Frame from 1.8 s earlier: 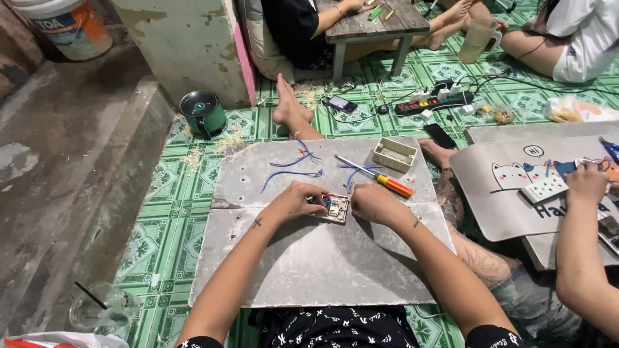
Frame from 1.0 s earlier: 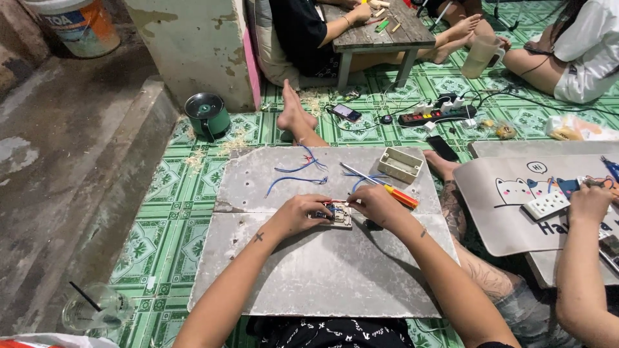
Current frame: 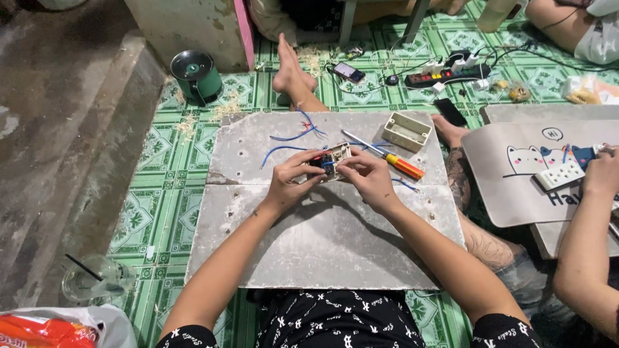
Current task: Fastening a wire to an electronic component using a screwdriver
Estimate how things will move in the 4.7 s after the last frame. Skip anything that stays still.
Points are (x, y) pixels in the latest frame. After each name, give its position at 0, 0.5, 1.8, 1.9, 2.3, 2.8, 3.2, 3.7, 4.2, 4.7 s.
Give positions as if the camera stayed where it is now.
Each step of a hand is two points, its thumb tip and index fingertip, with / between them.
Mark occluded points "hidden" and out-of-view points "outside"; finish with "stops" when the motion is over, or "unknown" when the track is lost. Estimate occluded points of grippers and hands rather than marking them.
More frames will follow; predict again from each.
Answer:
beige switch plate with red and blue wires: (331, 163) (332, 163) (327, 167) (327, 167) (326, 166) (326, 165) (326, 166) (325, 162) (318, 158) (310, 153)
left hand: (327, 175)/(327, 170) (327, 174)/(326, 171) (324, 187)/(318, 154) (324, 189)/(318, 154) (325, 188)/(317, 156) (325, 187)/(316, 157) (325, 188)/(315, 157) (323, 182)/(311, 153) (318, 176)/(306, 147) (306, 169)/(297, 142)
right hand: (337, 170)/(336, 166) (339, 172)/(340, 166) (330, 178)/(332, 174) (328, 181)/(329, 177) (331, 179)/(333, 176) (331, 175)/(333, 174) (328, 177)/(331, 175) (329, 176)/(327, 173) (330, 179)/(322, 164) (377, 155)/(377, 145)

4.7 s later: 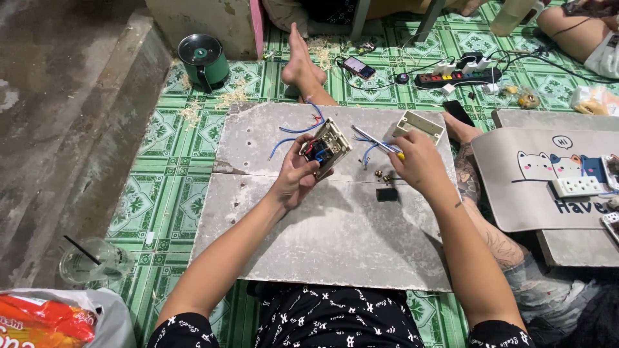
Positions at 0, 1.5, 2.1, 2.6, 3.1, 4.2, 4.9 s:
red and yellow screwdriver: (395, 152) (514, 114) (411, 120) (412, 114) (408, 115) (393, 132) (396, 125)
right hand: (389, 155)/(390, 144) (552, 102)/(590, 76) (427, 109)/(466, 67) (433, 99)/(469, 56) (431, 96)/(465, 54) (446, 122)/(446, 84) (434, 109)/(447, 66)

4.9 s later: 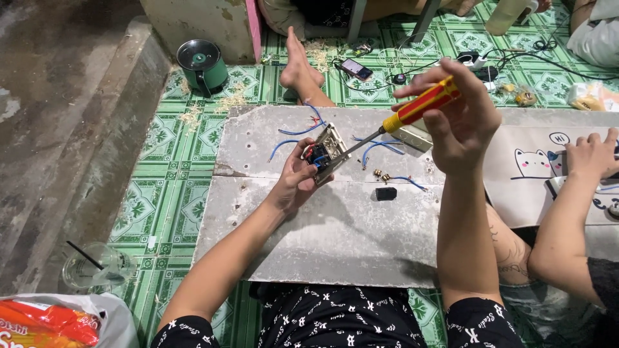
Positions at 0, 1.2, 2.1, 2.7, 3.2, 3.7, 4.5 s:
beige switch plate with red and blue wires: (325, 153) (321, 149) (320, 148) (317, 146) stops
red and yellow screwdriver: (393, 123) (387, 124) (386, 119) (379, 124) stops
left hand: (317, 170)/(313, 141) (315, 164)/(308, 139) (313, 163)/(307, 139) (312, 162)/(305, 137) stops
right hand: (430, 106)/(442, 64) (416, 117)/(439, 72) (417, 106)/(434, 65) (418, 116)/(427, 79) (419, 117)/(430, 82) (418, 101)/(427, 68) (398, 124)/(423, 82)

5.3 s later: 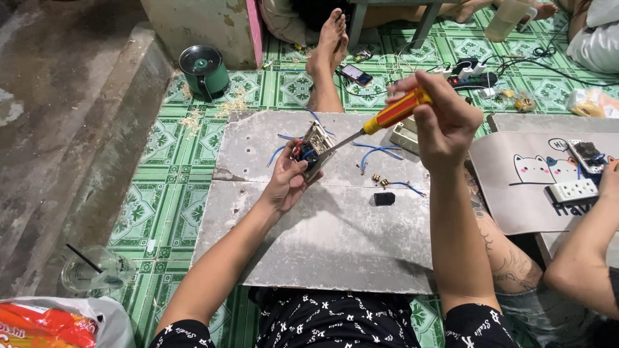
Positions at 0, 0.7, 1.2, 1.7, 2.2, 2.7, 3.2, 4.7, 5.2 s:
right hand: (415, 109)/(415, 73) (409, 114)/(416, 72) (406, 114)/(416, 76) (398, 119)/(406, 87) (398, 111)/(408, 77) (388, 121)/(407, 74) (394, 124)/(406, 82) (412, 122)/(420, 76) (415, 119)/(417, 85)

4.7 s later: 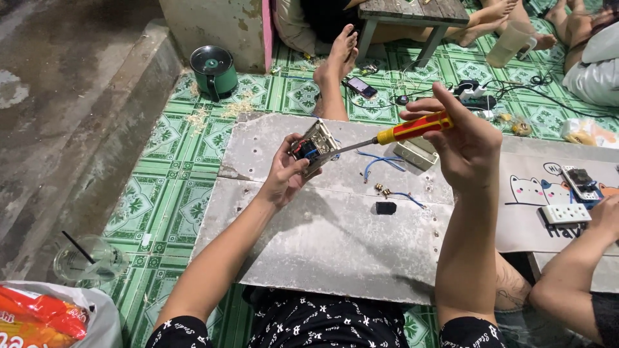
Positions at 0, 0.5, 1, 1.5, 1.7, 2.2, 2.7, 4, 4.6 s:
red and yellow screwdriver: (386, 136) (395, 137) (395, 137) (399, 134) (396, 134) (396, 136) (396, 134) (397, 136) (393, 133)
right hand: (427, 130)/(439, 87) (431, 128)/(434, 96) (441, 130)/(458, 82) (445, 127)/(456, 79) (434, 126)/(456, 78) (437, 130)/(455, 82) (429, 130)/(449, 83) (422, 133)/(437, 101) (422, 125)/(432, 89)

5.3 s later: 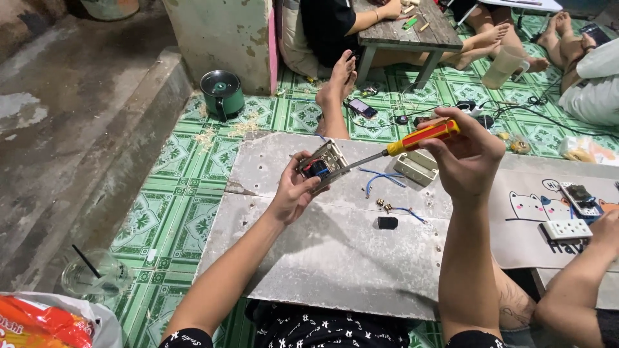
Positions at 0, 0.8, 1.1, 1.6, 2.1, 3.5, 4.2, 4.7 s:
beige switch plate with red and blue wires: (322, 166) (336, 216) (329, 214) (323, 213) (318, 210) (320, 192) stops
red and yellow screwdriver: (395, 148) (424, 158) (400, 180) (389, 196) (385, 182) stops
worn gray lap table: (338, 215) (338, 215) (338, 215) (338, 215) (338, 215) (341, 208) (346, 189) (350, 162)
left hand: (320, 180)/(309, 156) (340, 216)/(342, 189) (342, 217)/(337, 188) (344, 217)/(334, 188) (333, 210)/(329, 184) (242, 225)/(229, 210) (246, 199)/(238, 190) (258, 174)/(250, 169)
right hand: (422, 143)/(436, 110) (438, 158)/(456, 152) (414, 182)/(430, 174) (422, 213)/(421, 191) (458, 272)/(453, 250) (449, 255)/(455, 235) (443, 239)/(449, 221) (439, 205)/(445, 188)

